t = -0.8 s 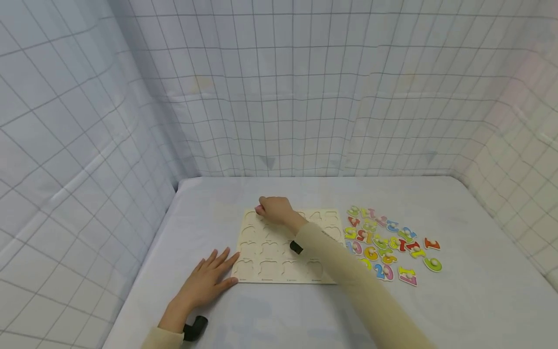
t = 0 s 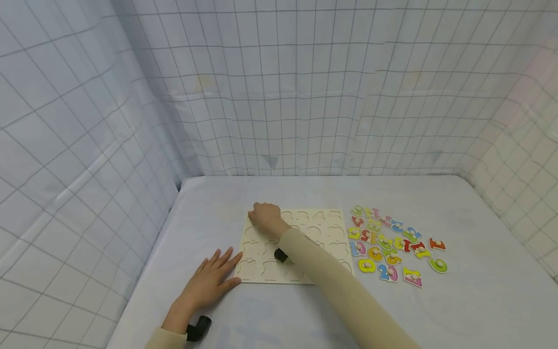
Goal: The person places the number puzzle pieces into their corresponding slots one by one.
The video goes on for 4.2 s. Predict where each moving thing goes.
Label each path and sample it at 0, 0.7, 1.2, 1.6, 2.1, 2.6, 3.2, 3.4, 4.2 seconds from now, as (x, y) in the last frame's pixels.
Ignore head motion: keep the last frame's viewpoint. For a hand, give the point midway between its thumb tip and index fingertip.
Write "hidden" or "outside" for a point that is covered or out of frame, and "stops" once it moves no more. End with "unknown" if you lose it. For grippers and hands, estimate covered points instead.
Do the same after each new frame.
red number 1 puzzle piece: (437, 244) (437, 244) (437, 244) hidden hidden hidden (434, 237) (420, 226) (308, 210)
right hand: (244, 214) (246, 213) (303, 208) (382, 217) (428, 243) (427, 248) (425, 240) (409, 231) (303, 214)

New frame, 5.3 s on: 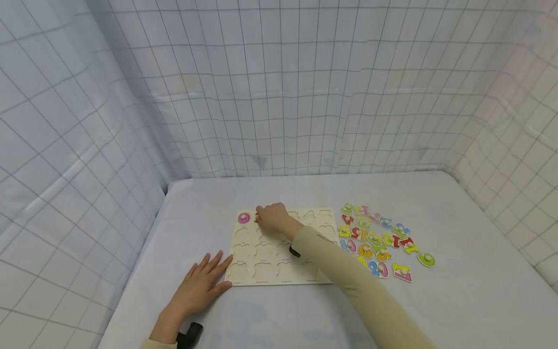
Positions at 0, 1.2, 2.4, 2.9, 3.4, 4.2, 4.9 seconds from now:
blue number 2 puzzle piece: (386, 223) (386, 223) hidden (382, 218) (377, 208) (302, 212) (275, 216)
right hand: (251, 217) (288, 213) (374, 219) (373, 220) (367, 211) (297, 211) (269, 215)

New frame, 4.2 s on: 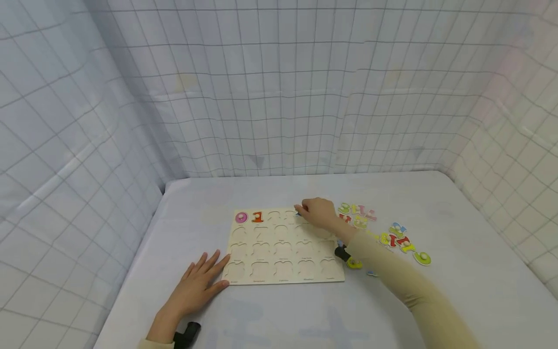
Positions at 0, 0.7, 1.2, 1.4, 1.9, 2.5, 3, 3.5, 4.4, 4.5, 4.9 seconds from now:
blue number 2 puzzle piece: (299, 212) (273, 216) stops
right hand: (294, 211) (267, 215) (263, 217) (263, 217) (263, 217) (285, 207) (322, 201) (336, 208) (336, 209) (337, 209) (327, 205)

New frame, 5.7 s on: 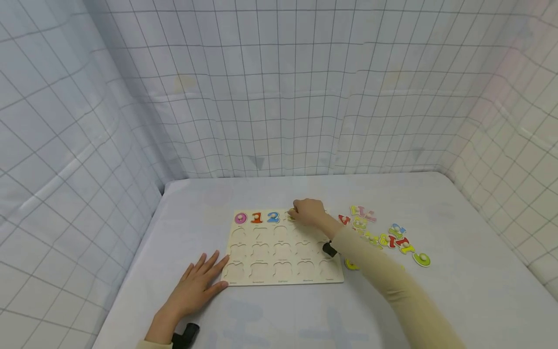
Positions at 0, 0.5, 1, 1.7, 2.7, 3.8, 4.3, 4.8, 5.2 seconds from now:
red number 4 puzzle piece: (344, 219) (344, 219) (344, 219) (344, 219) (343, 217) (306, 215) stops
right hand: (286, 213) (281, 216) (281, 217) (288, 216) (333, 222) (300, 216) (295, 217) stops

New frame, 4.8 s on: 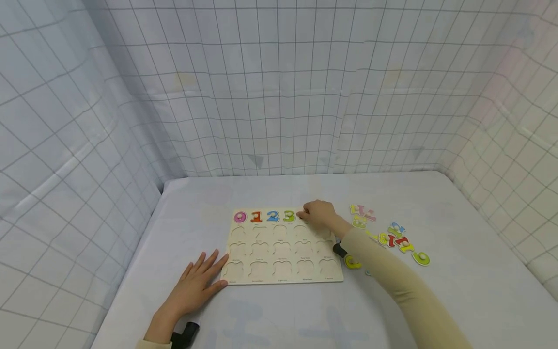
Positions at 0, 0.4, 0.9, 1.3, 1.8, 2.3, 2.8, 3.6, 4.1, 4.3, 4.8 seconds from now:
yellow number 5 puzzle piece: (340, 230) (340, 230) (340, 230) (340, 230) (338, 229) (339, 227) (325, 214) (319, 216) stops
right hand: (294, 216) (295, 217) (306, 215) (324, 216) (330, 231) (330, 227) (319, 216) (312, 213) stops

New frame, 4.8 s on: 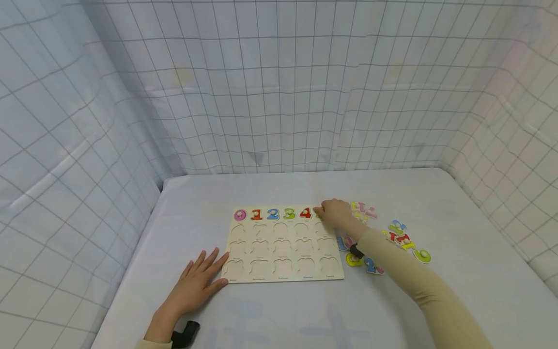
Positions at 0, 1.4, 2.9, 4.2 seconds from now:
orange number 6 puzzle piece: hidden (361, 248) (286, 229) (234, 232)
right hand: (311, 213) (353, 243) (280, 229) (227, 231)

